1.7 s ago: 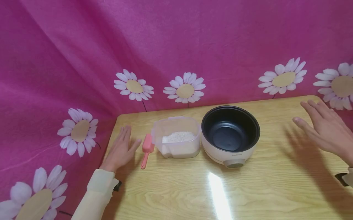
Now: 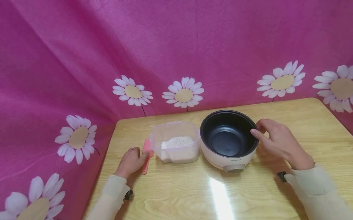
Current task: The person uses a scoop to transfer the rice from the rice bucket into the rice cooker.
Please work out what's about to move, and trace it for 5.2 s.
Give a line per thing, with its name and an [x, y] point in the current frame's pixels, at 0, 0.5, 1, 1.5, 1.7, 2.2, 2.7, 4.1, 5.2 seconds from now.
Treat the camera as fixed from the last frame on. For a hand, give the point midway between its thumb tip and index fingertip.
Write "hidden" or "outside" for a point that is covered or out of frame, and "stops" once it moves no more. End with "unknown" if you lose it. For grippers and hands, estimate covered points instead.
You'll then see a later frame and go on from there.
pink plastic scoop: [147, 153] [148, 154] [148, 154] [145, 153] [145, 153] [143, 150] [142, 148] [132, 136] [135, 134]
left hand: [149, 153] [152, 157] [150, 161] stops

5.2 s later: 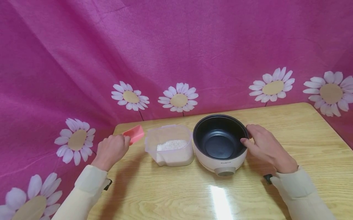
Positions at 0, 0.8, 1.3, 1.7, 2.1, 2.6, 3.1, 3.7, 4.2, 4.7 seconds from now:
pink plastic scoop: [131, 136] [134, 136] [141, 135] [148, 135] [154, 136] [158, 140] [161, 141] [164, 144] [164, 145] [167, 147]
left hand: [129, 142] [130, 141] [137, 140] [142, 139] [148, 139] [152, 143] [157, 145] [160, 142] [160, 142] [165, 143]

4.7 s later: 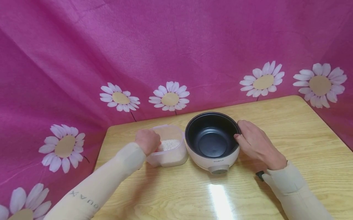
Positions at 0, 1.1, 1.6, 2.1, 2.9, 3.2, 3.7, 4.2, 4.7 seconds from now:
pink plastic scoop: [159, 147] hidden hidden [165, 144] [168, 143] [169, 143] [170, 142] [169, 140] [167, 139]
left hand: [158, 143] [160, 146] [162, 145] [163, 145] [168, 143] [168, 142] [166, 141] [165, 139] [162, 138]

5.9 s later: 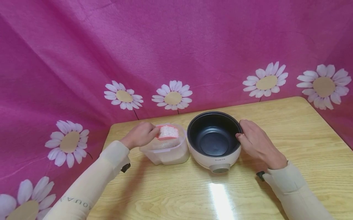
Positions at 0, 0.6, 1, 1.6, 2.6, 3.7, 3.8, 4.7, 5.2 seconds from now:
pink plastic scoop: [165, 133] [165, 129] [169, 127] [180, 128] [191, 128] [191, 121] [189, 120] [170, 122] [166, 127]
left hand: [159, 133] [159, 130] [162, 127] [175, 129] [182, 126] [182, 118] [180, 118] [162, 121] [159, 125]

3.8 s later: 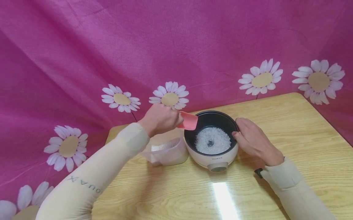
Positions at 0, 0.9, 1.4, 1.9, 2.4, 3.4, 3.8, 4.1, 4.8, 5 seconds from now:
pink plastic scoop: [185, 120] [167, 123] [163, 128] [161, 132] [159, 135] [159, 142] [160, 145] [162, 146] stops
left hand: [177, 119] [158, 122] [156, 126] [155, 130] [155, 133] [157, 139] [158, 142] [160, 143] stops

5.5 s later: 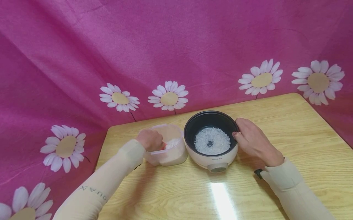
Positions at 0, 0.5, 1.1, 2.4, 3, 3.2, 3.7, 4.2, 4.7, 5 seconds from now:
pink plastic scoop: [164, 145] [165, 146] [167, 145] [169, 144] [169, 142] [169, 142] [168, 139] [168, 137] [166, 136] [164, 136]
left hand: [162, 144] [163, 144] [164, 144] [167, 142] [168, 141] [168, 139] [165, 138] [162, 137] [159, 135] [158, 136]

